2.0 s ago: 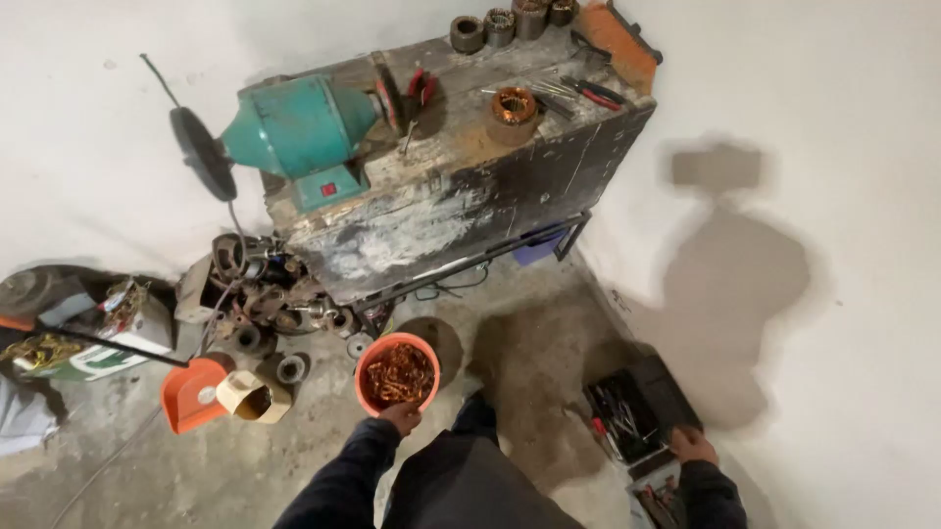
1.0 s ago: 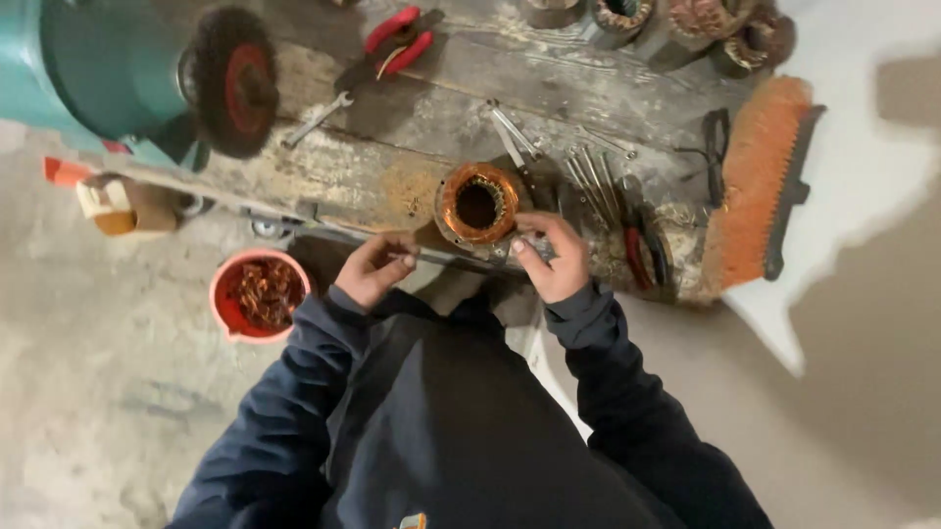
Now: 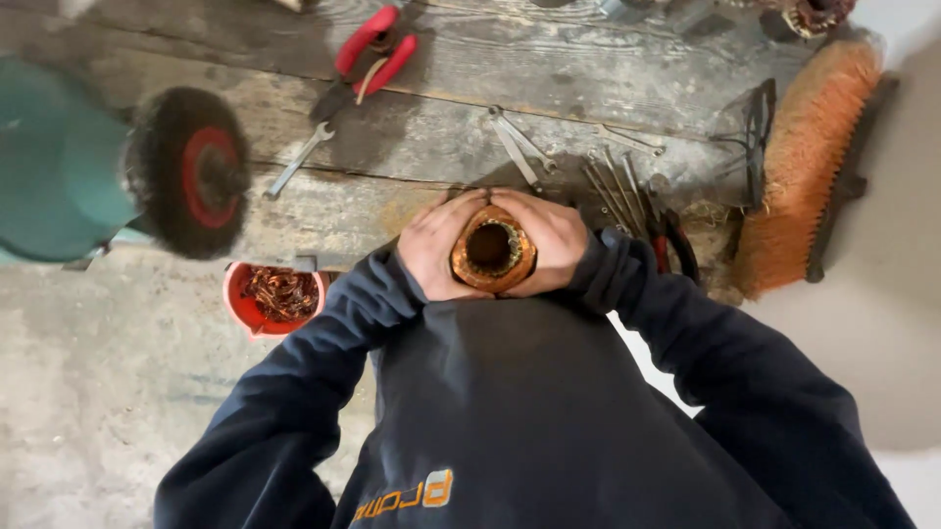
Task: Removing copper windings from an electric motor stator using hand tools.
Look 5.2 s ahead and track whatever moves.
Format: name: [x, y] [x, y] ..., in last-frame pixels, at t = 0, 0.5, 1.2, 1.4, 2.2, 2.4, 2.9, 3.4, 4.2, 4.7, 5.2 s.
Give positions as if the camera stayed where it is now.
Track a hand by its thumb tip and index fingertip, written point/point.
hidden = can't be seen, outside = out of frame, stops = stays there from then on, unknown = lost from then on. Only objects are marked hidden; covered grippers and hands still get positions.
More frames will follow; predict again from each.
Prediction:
left hand: [489, 292]/[481, 200] [485, 288]/[481, 199] [536, 268]/[532, 219] [534, 271]/[528, 211] [473, 320]/[431, 255] [484, 336]/[440, 275] [471, 299]/[434, 227] [468, 297]/[470, 188] [472, 286]/[476, 193] [473, 287]/[471, 196] [470, 293]/[464, 198]
right hand: [502, 285]/[498, 195] [558, 271]/[568, 212] [581, 277]/[587, 247] [570, 273]/[576, 243] [536, 303]/[528, 282] [530, 307]/[523, 289] [533, 303]/[532, 289] [500, 301]/[519, 205] [487, 232]/[517, 210] [485, 231]/[513, 215] [511, 236]/[558, 224]

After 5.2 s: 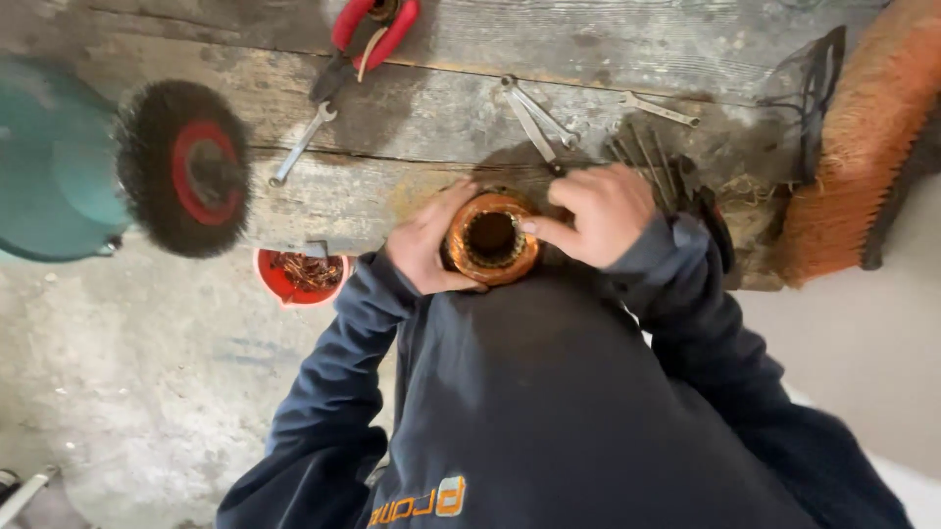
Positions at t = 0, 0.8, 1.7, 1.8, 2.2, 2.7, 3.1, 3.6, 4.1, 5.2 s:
copper-wound motor stator: [493, 238] [497, 240] [500, 238] [501, 240] [503, 241] [504, 239] [504, 241] [503, 240] [517, 252] hidden
left hand: [481, 287]/[474, 188] [506, 299]/[441, 239] [476, 254]/[460, 195] [478, 255]/[461, 195] [485, 242]/[468, 193] [475, 240]/[479, 190] [485, 239]/[489, 195] [490, 244]/[471, 195] [530, 287]/[560, 244] [381, 460]/[406, 451]
right hand: [524, 229]/[575, 216] [570, 312]/[579, 297] [547, 249]/[555, 244] [541, 241]/[546, 220] [535, 255]/[539, 201] [529, 286]/[510, 178] [533, 289]/[541, 189] [553, 321]/[548, 274] [458, 349]/[473, 326] [380, 527]/[402, 515]

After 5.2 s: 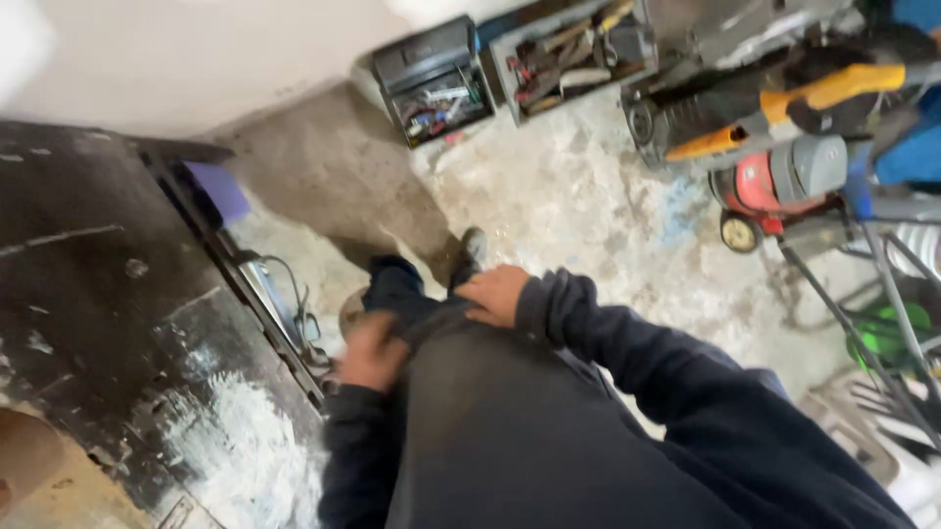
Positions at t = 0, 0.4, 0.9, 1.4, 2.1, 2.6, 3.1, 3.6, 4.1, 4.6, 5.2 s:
left hand: [400, 344]/[389, 317] [460, 302]/[456, 275] [566, 283]/[558, 291] [559, 267]/[552, 266] [519, 292]/[519, 278] [525, 298]/[525, 297] [530, 285]/[531, 288] [532, 305]/[532, 298] [524, 294]/[525, 294] [524, 303]/[526, 303] [527, 292]/[528, 288]
right hand: [471, 317]/[458, 293] [500, 286]/[495, 262] [609, 238]/[607, 235] [568, 183]/[570, 178] [470, 168]/[467, 164] [525, 115]/[523, 113] [554, 103]/[554, 101] [449, 150]/[451, 140] [445, 148]/[429, 142] [445, 144]/[438, 142] [442, 134]/[436, 124]

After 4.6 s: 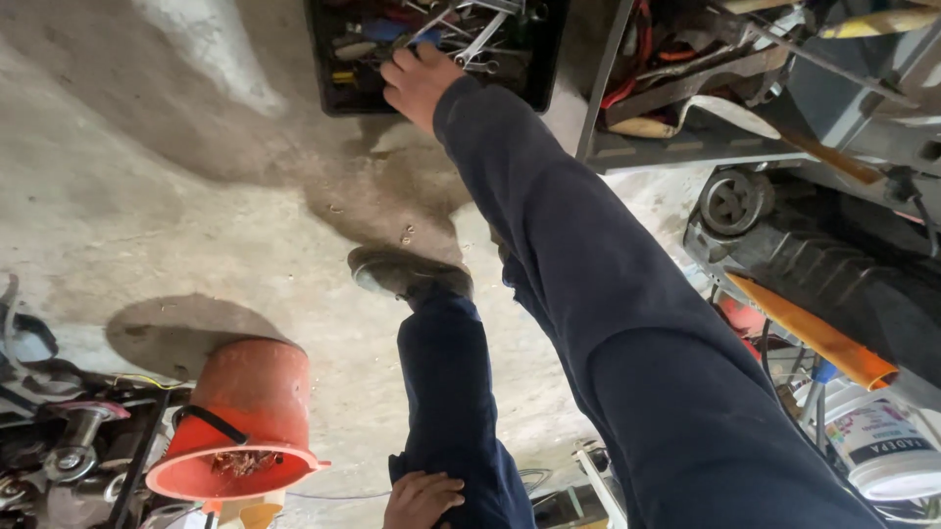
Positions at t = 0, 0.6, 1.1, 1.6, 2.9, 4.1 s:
blue-handled screwdriver: [409, 32] hidden hidden [408, 103] outside hidden
left hand: [456, 516]/[457, 497] [470, 514]/[471, 492] [471, 509]/[474, 495] [469, 497]/[473, 486] outside unknown
right hand: [409, 99]/[394, 87] [407, 64]/[402, 37] [433, 47]/outside [426, 125]/[398, 83] unknown

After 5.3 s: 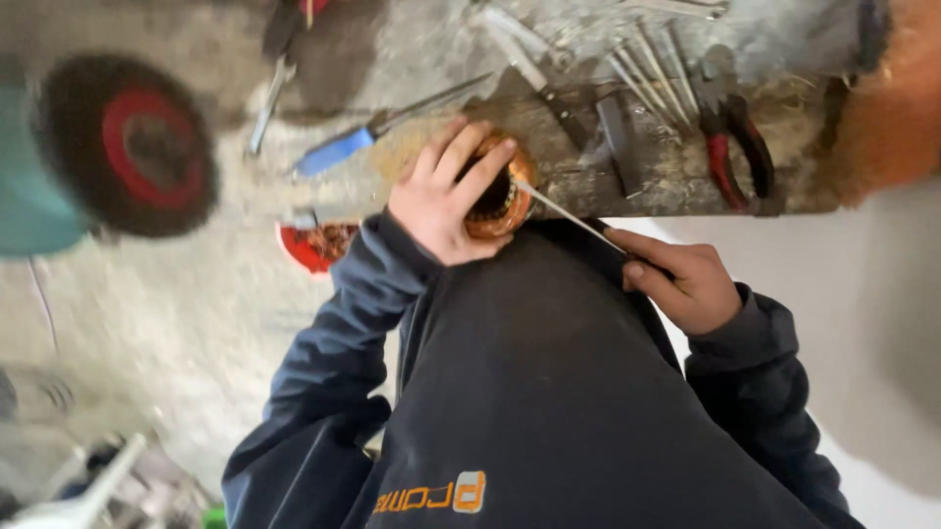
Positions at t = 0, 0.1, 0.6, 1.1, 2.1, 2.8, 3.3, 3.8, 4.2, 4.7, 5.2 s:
red-handled flat screwdriver: [603, 238] [602, 235] [629, 229] [614, 228] [621, 227] [608, 228] [596, 224] stops
left hand: [501, 235]/[509, 140] [502, 230]/[507, 142] [509, 244]/[493, 142] [489, 241]/[508, 136] [493, 241]/[514, 147] [491, 243]/[514, 148] [489, 240]/[512, 154] [495, 234]/[525, 149] [494, 239]/[526, 147] [455, 258]/[413, 148] [469, 247]/[452, 133]
right hand: [630, 269]/[611, 234] [635, 261]/[614, 226] [660, 252]/[639, 220] [639, 250]/[621, 221] [639, 248]/[616, 222] [628, 248]/[599, 223] [622, 245]/[595, 219] [625, 251]/[589, 222] [617, 248]/[592, 216] stops

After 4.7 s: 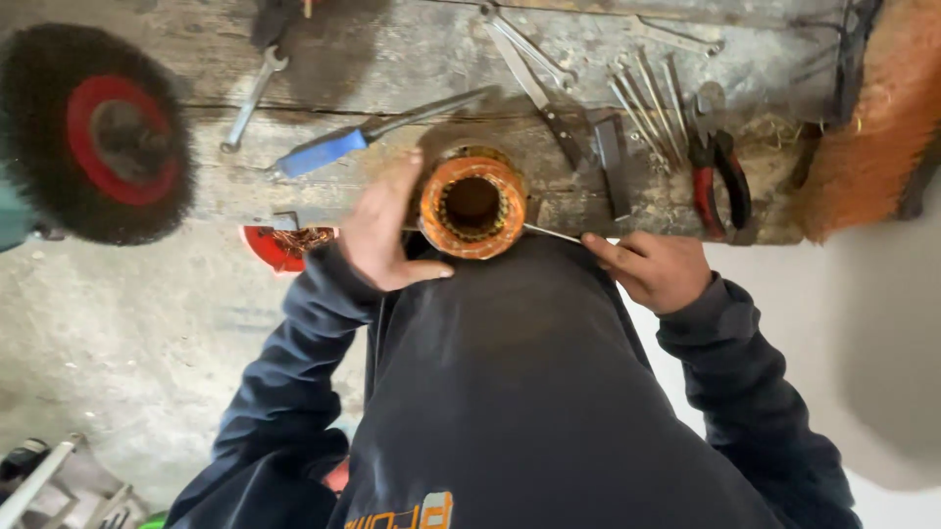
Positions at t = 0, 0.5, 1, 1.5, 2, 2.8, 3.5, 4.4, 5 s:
red-handled flat screwdriver: [584, 242] [584, 245] [582, 247] [590, 247] [548, 231] [562, 233] [570, 248] [528, 250] [640, 285]
left hand: [447, 271]/[413, 157] [464, 262]/[456, 146] [480, 266]/[480, 137] [478, 259]/[523, 164] [477, 244]/[521, 158] [472, 251]/[523, 158] [464, 254]/[513, 159] [438, 250]/[516, 171] [453, 250]/[517, 159]
right hand: [607, 265]/[585, 237] [608, 269]/[584, 239] [607, 274]/[579, 244] [626, 276]/[587, 241] [563, 254]/[538, 219] [573, 268]/[553, 220] [587, 284]/[573, 241] [527, 333]/[559, 337] [794, 344]/[730, 350]

